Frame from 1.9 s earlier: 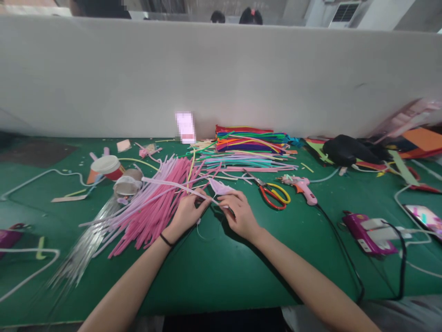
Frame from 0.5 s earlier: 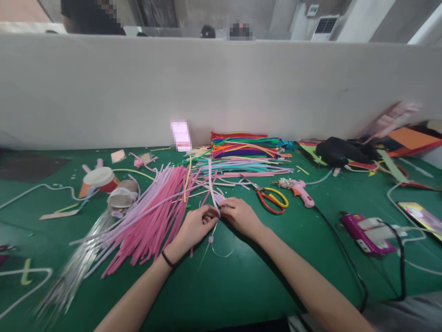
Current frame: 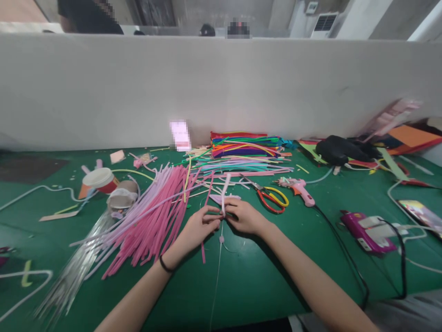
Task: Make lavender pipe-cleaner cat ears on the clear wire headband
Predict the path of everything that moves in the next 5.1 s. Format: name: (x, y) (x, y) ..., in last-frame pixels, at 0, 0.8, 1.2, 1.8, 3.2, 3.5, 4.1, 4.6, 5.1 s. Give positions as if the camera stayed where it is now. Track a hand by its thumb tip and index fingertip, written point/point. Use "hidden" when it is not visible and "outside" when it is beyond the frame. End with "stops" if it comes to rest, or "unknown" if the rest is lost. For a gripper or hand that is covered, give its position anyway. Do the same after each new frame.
clear wire headband with lavender ear: (221, 200) (222, 202) (220, 202) (225, 195) (217, 210) (216, 214) (218, 212) (217, 213) (215, 209)
lavender pipe cleaner: (224, 192) (229, 199) (235, 188) (251, 184) (204, 216) (176, 221) (178, 222) (184, 214) (178, 201)
pink pipe cleaner: (203, 234) (203, 234) (203, 230) (215, 222) (197, 198) (197, 198) (197, 198) (197, 198) hidden
left hand: (221, 222)/(221, 214) (221, 223)/(220, 206) (201, 214)/(210, 206) (205, 209)/(206, 189) (218, 222)/(220, 222) (215, 223)/(213, 227) (217, 223)/(218, 219) (218, 219)/(216, 221) (216, 213)/(208, 196)
right hand: (227, 217)/(220, 217) (225, 212)/(225, 208) (227, 211)/(225, 209) (232, 206)/(230, 206) (220, 221)/(218, 221) (223, 221)/(221, 222) (223, 222)/(222, 220) (222, 219)/(223, 219) (222, 216)/(223, 215)

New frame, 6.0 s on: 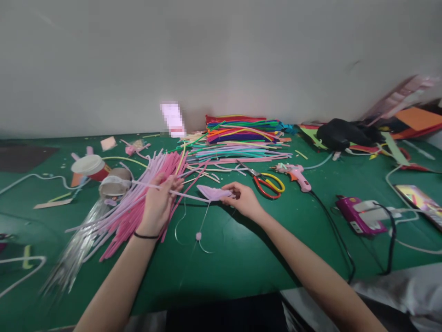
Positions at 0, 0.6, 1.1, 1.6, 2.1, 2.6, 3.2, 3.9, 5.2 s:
clear wire headband with lavender ear: (213, 195) (220, 195) (215, 192) (216, 194) (218, 199) (219, 196) (216, 197) (220, 199) (155, 136)
lavender pipe cleaner: (168, 191) (158, 201) (195, 211) (199, 214) (202, 220) (202, 216) (200, 215) (202, 216) (192, 209)
left hand: (176, 177)/(168, 171) (224, 203)/(227, 190) (227, 188)/(223, 197) (229, 184)/(224, 186) (232, 187)/(226, 195) (234, 185)/(232, 190) (230, 189)/(225, 195) (234, 190)/(230, 196) unknown
right hand: (221, 200)/(222, 191) (222, 200)/(222, 190) (236, 181)/(233, 179) (235, 183)/(231, 181) (234, 185)/(230, 183) (234, 184)/(230, 183) (232, 189)/(227, 188) (232, 183)/(233, 192) (174, 155)/(180, 153)

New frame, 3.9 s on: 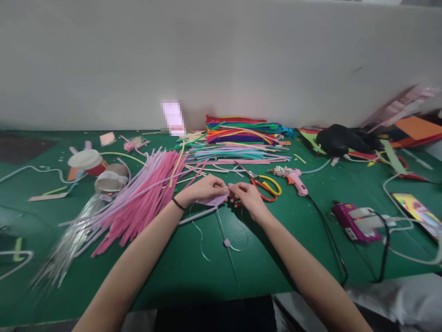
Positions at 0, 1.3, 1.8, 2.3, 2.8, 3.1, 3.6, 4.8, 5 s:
clear wire headband with lavender ear: (216, 200) (153, 134) (174, 150) (182, 151) (174, 145) (172, 145) (158, 143) stops
lavender pipe cleaner: (198, 216) (187, 209) (188, 163) (240, 168) (234, 169) (236, 186) (200, 179) (207, 173) (198, 181)
right hand: (228, 184)/(230, 193) (171, 154)/(177, 151) (193, 145)/(189, 147) (200, 147)/(196, 148) (195, 144)/(185, 141) (197, 148)/(181, 141) (195, 166)/(202, 169) (213, 162)/(204, 172) (201, 180)/(199, 186)

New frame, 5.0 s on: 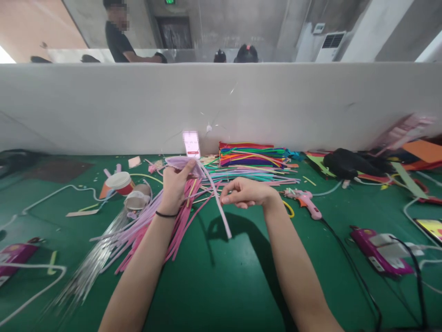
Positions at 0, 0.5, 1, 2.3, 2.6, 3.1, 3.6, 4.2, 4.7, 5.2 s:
clear wire headband with lavender ear: (186, 165) (189, 166) (183, 164) (200, 169) (200, 171) (189, 168) (191, 168) (217, 177) (207, 177) (203, 179)
lavender pipe cleaner: (218, 200) (217, 149) (206, 149) (218, 179) (219, 181) (219, 191) (222, 192) (207, 199) (226, 175) (205, 155)
left hand: (196, 161)/(194, 161) (199, 164)/(198, 165) (189, 158)/(190, 159) (209, 166)/(209, 165) (209, 166)/(209, 167) (194, 161)/(192, 161) (197, 161)/(196, 160) (220, 180)/(220, 158) (212, 177)/(209, 183) (210, 180)/(204, 188)
right hand: (223, 199)/(219, 205) (223, 165)/(222, 170) (214, 174)/(226, 145) (214, 168)/(215, 169) (213, 172)/(213, 173) (209, 174)/(208, 175) (211, 173)/(211, 176) (227, 162)/(227, 162) (215, 168)/(212, 167) (227, 172)/(215, 167)

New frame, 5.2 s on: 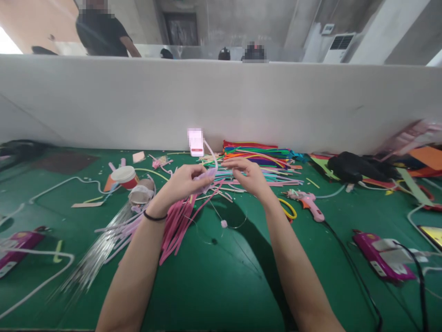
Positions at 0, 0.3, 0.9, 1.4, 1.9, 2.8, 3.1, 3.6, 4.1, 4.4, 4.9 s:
lavender pipe cleaner: (211, 152) (207, 149) (218, 155) (214, 153) (229, 146) (219, 146) (208, 141) (214, 150) hidden hidden hidden
left hand: (215, 178)/(209, 185) (217, 178)/(211, 185) (221, 178)/(216, 184) (221, 180)/(214, 186) (223, 181)/(217, 186) (222, 179)/(218, 183) (221, 177)/(218, 182) (221, 177)/(219, 182) (216, 175)/(216, 178) (215, 179)/(215, 179) (213, 173)/(210, 172)
right hand: (232, 170)/(221, 165) (219, 175)/(215, 167) (219, 175)/(219, 169) (222, 174)/(223, 169) (223, 174)/(221, 172) (221, 173)/(218, 165) stops

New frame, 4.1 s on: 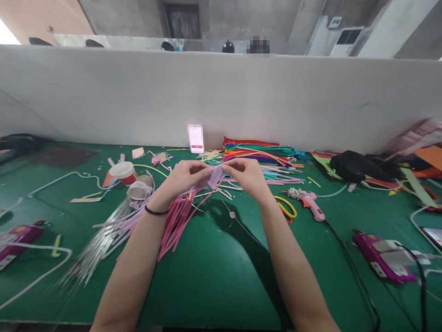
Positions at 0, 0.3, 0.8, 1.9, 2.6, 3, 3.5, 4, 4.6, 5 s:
clear wire headband with lavender ear: (213, 176) (214, 177) (211, 171) (212, 172) (212, 172) (210, 173) (209, 176) (211, 176) (221, 171) (228, 166)
left hand: (215, 172)/(215, 175) (214, 176)/(214, 176) (212, 170)/(209, 169) (214, 177)/(212, 174) (213, 176)/(211, 173) (213, 172)/(213, 171) (214, 166)/(211, 171) (217, 168)/(214, 172) (216, 164)/(215, 170) (212, 169)/(210, 173)
right hand: (222, 167)/(220, 168) (221, 167)/(221, 168) (219, 167)/(222, 170) (215, 172)/(216, 174) (214, 178)/(216, 180) (214, 173)/(214, 175) (214, 169)/(214, 172) (218, 163)/(220, 164) (232, 159)/(230, 162) (245, 151)/(244, 152)

